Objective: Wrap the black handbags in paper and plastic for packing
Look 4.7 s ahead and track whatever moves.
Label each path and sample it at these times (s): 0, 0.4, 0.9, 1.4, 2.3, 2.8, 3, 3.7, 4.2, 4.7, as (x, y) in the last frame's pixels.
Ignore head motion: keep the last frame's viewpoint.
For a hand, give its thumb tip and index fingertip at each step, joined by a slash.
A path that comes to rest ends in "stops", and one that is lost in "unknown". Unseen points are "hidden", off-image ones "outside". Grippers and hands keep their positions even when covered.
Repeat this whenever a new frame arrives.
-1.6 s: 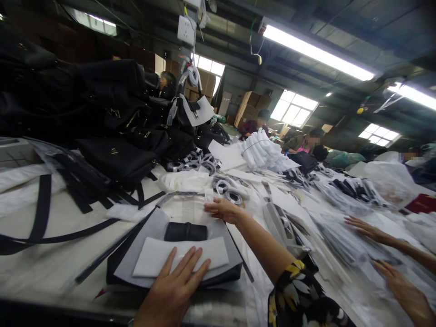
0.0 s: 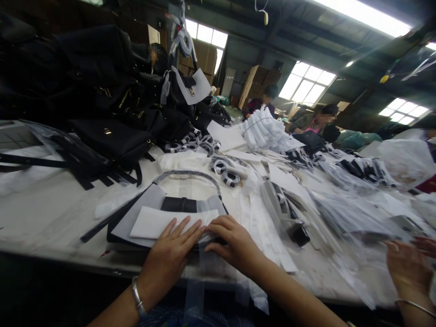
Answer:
translucent white paper strip: (208, 216) (209, 213) (210, 212) (210, 224) (212, 222) (213, 222) (213, 223) (209, 288) (208, 233) (208, 221)
left hand: (179, 246)/(205, 227) (202, 249)/(207, 225) (199, 243)/(208, 229) (200, 240)/(209, 229) (199, 241)/(208, 230) (198, 241)/(208, 229) (197, 241)/(209, 228) (200, 241)/(210, 230) (197, 241)/(205, 233) (197, 237)/(209, 228)
right hand: (204, 250)/(204, 230) (211, 239)/(205, 233) (207, 234)/(205, 231) (201, 206)/(203, 210) (204, 207)/(204, 209) (209, 300)/(200, 280) (198, 296)/(187, 287) (220, 287)/(201, 284) (211, 223)/(204, 222) (208, 221)/(209, 210)

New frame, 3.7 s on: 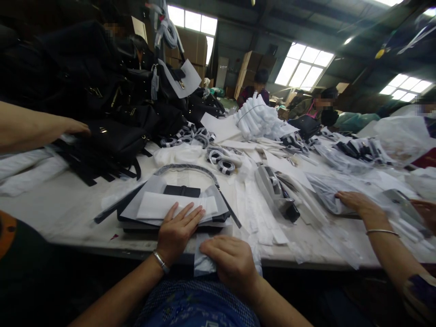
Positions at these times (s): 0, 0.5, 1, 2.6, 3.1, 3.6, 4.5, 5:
black handbag with white paper and foam padding: (174, 205) (168, 205) (166, 202) hidden hidden (170, 203) (164, 204) (164, 204)
translucent white paper strip: (204, 254) (205, 215) (204, 205) hidden hidden (208, 208) (205, 204) (204, 203)
piece of clear tape: hidden hidden hidden hidden (292, 209) (277, 211) (206, 181) (204, 192)
right hand: (214, 253)/(198, 251) (207, 207)/(201, 207) (205, 205)/(205, 196) (290, 184)/(289, 189) (293, 208)/(294, 213) (278, 215)/(276, 215) (218, 165)/(217, 178) unknown

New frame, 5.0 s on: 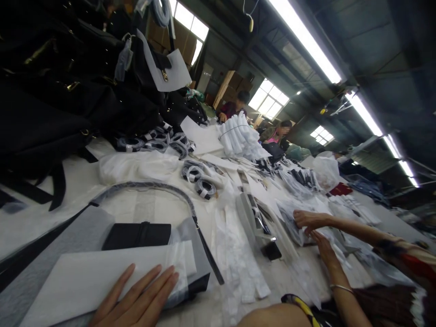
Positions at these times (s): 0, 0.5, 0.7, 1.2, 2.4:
black handbag with white paper and foam padding: (101, 274) (102, 275) (99, 276) (98, 276) (114, 271)
translucent white paper strip: (178, 261) (177, 260) (178, 283) (178, 275) (177, 271)
piece of clear tape: (185, 261) (177, 265) (174, 266) (171, 264) (174, 245)

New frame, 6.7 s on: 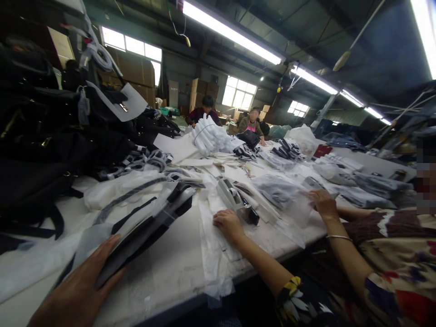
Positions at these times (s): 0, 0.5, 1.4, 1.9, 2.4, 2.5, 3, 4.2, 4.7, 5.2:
black handbag with white paper and foam padding: hidden (135, 228) (134, 221) (132, 218) (129, 215) (128, 215) (137, 211) (165, 262) (163, 259) (172, 254)
translucent white paper strip: hidden (166, 210) (158, 206) (153, 204) (148, 202) (147, 197) (153, 199) (201, 253) (198, 250) (204, 242)
translucent white paper strip: (211, 238) (182, 275) (170, 272) (162, 265) (155, 259) (152, 259) (155, 245) (152, 226) (143, 218) (131, 281)
right hand: (214, 224)/(213, 225) (177, 264)/(172, 267) (150, 245)/(143, 240) unknown

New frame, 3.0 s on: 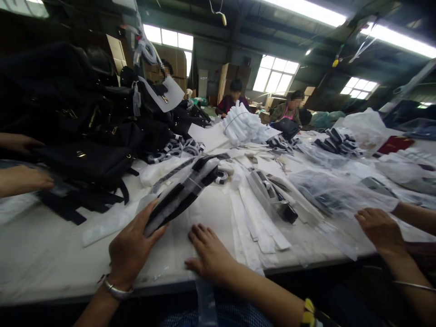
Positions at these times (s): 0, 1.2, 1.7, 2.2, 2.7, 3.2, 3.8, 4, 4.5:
black handbag with white paper and foam padding: (181, 191) (205, 239) (203, 236) (211, 233) (210, 235) (210, 237) (205, 238) (207, 238) (211, 232)
translucent white paper strip: (193, 183) (237, 238) (235, 234) (241, 229) (242, 233) (241, 232) (242, 241) (242, 245) (243, 232)
translucent white paper strip: (194, 223) (189, 206) (186, 198) (180, 247) (184, 261) (187, 281) (193, 236) stops
left hand: (162, 220)/(155, 199) (195, 265)/(214, 252) (196, 264)/(214, 249) (194, 263)/(204, 256) (188, 272)/(194, 265) (184, 270)/(192, 257) (183, 271)/(198, 256) (183, 270)/(198, 255) (188, 270)/(195, 252)
right hand: (188, 260)/(190, 231) (190, 201)/(197, 202) (186, 189)/(190, 186) (189, 253)/(181, 255) (194, 263)/(189, 265) (201, 279)/(192, 290) (195, 220)/(198, 223) (189, 218)/(194, 225) (196, 274)/(195, 254)

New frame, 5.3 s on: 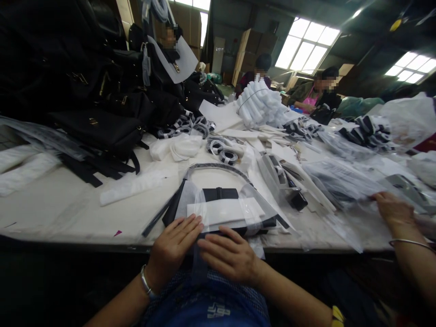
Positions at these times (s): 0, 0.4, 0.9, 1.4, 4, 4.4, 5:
translucent white paper strip: (196, 207) (191, 272) (202, 258) (199, 211) hidden (200, 212) (201, 213)
right hand: (211, 258)/(201, 256) (199, 266)/(192, 264) (208, 259)/(194, 260) (199, 214)/(196, 208) (299, 198)/(299, 203) (298, 198)/(298, 202) (295, 202)/(297, 207)

